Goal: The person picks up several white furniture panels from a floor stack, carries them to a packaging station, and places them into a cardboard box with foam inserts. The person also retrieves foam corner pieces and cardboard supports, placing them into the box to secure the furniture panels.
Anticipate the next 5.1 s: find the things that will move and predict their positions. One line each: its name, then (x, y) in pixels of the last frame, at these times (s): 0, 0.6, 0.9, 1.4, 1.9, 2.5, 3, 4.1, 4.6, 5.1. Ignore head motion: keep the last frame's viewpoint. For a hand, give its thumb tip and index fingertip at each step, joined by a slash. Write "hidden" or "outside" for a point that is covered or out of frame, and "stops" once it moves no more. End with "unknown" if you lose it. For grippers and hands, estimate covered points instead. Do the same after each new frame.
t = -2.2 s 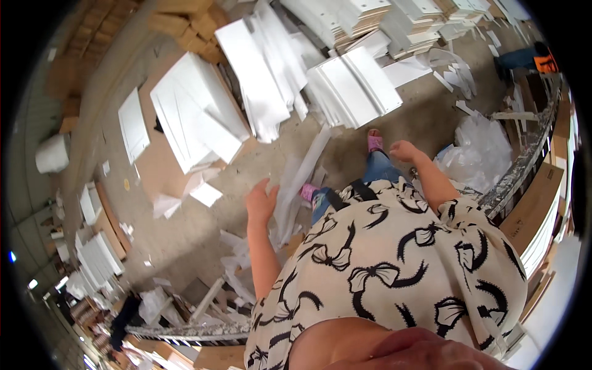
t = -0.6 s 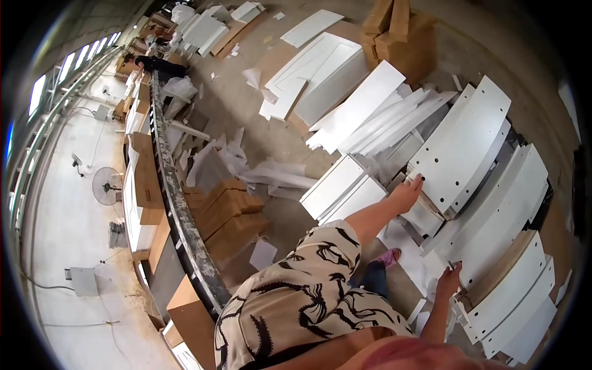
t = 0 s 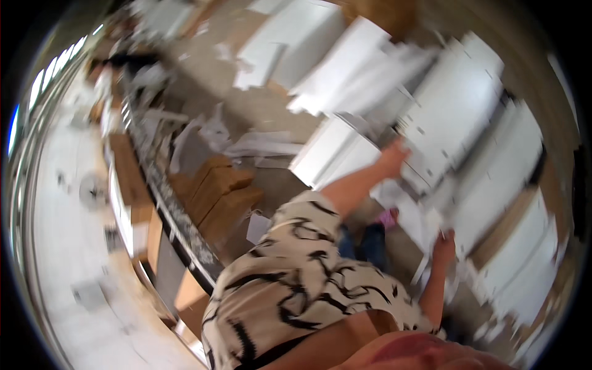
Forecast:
long white panel with drilled holes: (495, 176) (481, 184) (457, 151) (446, 125) (467, 90) stops
short white panel with corner holes: (513, 245) (513, 245) (513, 245) (513, 245) (503, 236) (490, 237) (473, 227) (432, 183) (434, 120) (430, 142)
short white panel with corner holes: (532, 268) (532, 268) (532, 268) (532, 268) (532, 268) (510, 272) (513, 272) (466, 170) (442, 121) (471, 133)
left hand: (399, 168)/(408, 151) (443, 217)/(431, 212) (424, 180)/(406, 188) (410, 185)/(407, 175) (467, 240)/(462, 230) (475, 245)/(460, 223) (448, 233)/(440, 225) (410, 213)/(413, 200) (424, 180)/(417, 170) (405, 199)/(403, 189)
right hand: (441, 233)/(450, 230) (458, 241)/(448, 244) (449, 207)/(440, 214) (474, 227)/(487, 231) (478, 272)/(492, 274) (483, 306)/(484, 305) (491, 309)/(491, 307) (441, 234)/(434, 227) (441, 159)/(432, 156) (443, 162)/(445, 169)

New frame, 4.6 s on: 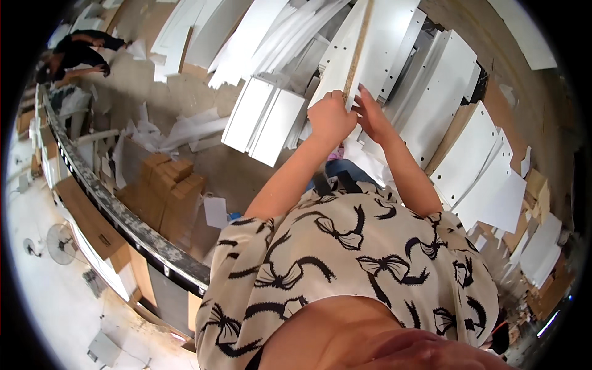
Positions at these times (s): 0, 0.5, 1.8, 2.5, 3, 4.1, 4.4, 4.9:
long white panel with drilled holes: (390, 37) (390, 37) (390, 37) (390, 37) (384, 11) (371, 10) (304, 55) (148, 162)
short white panel with corner holes: (350, 54) (353, 77) (375, 23) (375, 23) (375, 23) (335, 67) (235, 163) (141, 222)
short white panel with corner holes: (363, 55) (399, 62) hidden (404, 67) (404, 67) hidden hidden hidden
narrow white grooved drawer panels: (268, 123) (268, 123) (264, 118) (349, 69) (369, 84) (302, 146) (232, 221) (195, 266)
narrow white drawer panel: (278, 128) (278, 128) (295, 128) (383, 79) (383, 79) (297, 115) (213, 200) (176, 262)
left hand: (350, 113)/(340, 105) (339, 137)/(334, 128) (259, 148)/(255, 151) (329, 106)/(326, 110) (338, 123)/(319, 121) (250, 168)/(242, 163) (184, 263)/(180, 249) (173, 304)/(173, 296)
right hand: (364, 89)/(356, 89) (371, 94)/(376, 100) (295, 135)/(303, 144) (405, 70)/(403, 85) (403, 3)/outside (402, 26)/(401, 29) (343, 44)/(344, 48) (186, 100)/(198, 84)

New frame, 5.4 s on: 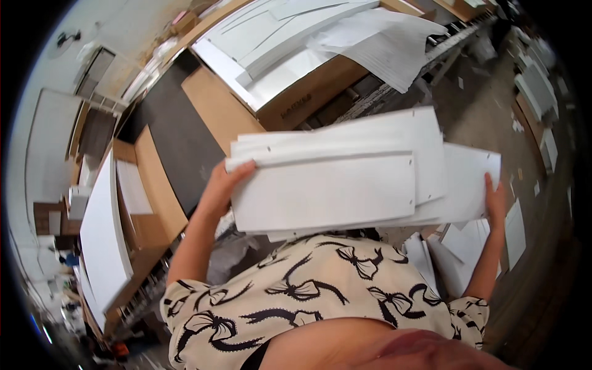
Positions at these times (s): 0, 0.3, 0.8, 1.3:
long white panel with drilled holes: (467, 180) (486, 77) (358, 14) (284, 39)
short white panel with corner holes: (421, 139) (426, 47) (291, 8) (244, 52)
short white panel with corner holes: (430, 209) (446, 102) (312, 40) (261, 88)
narrow white grooved drawer panels: (324, 191) (305, 83) (229, 60) (202, 118)
left hand: (250, 162)/(252, 158) (206, 78)/(220, 85) (167, 98)/(180, 99) (159, 172)/(171, 168)
right hand: (488, 176)/(492, 182) (508, 65)/(514, 87) outside (302, 13)/(308, 11)

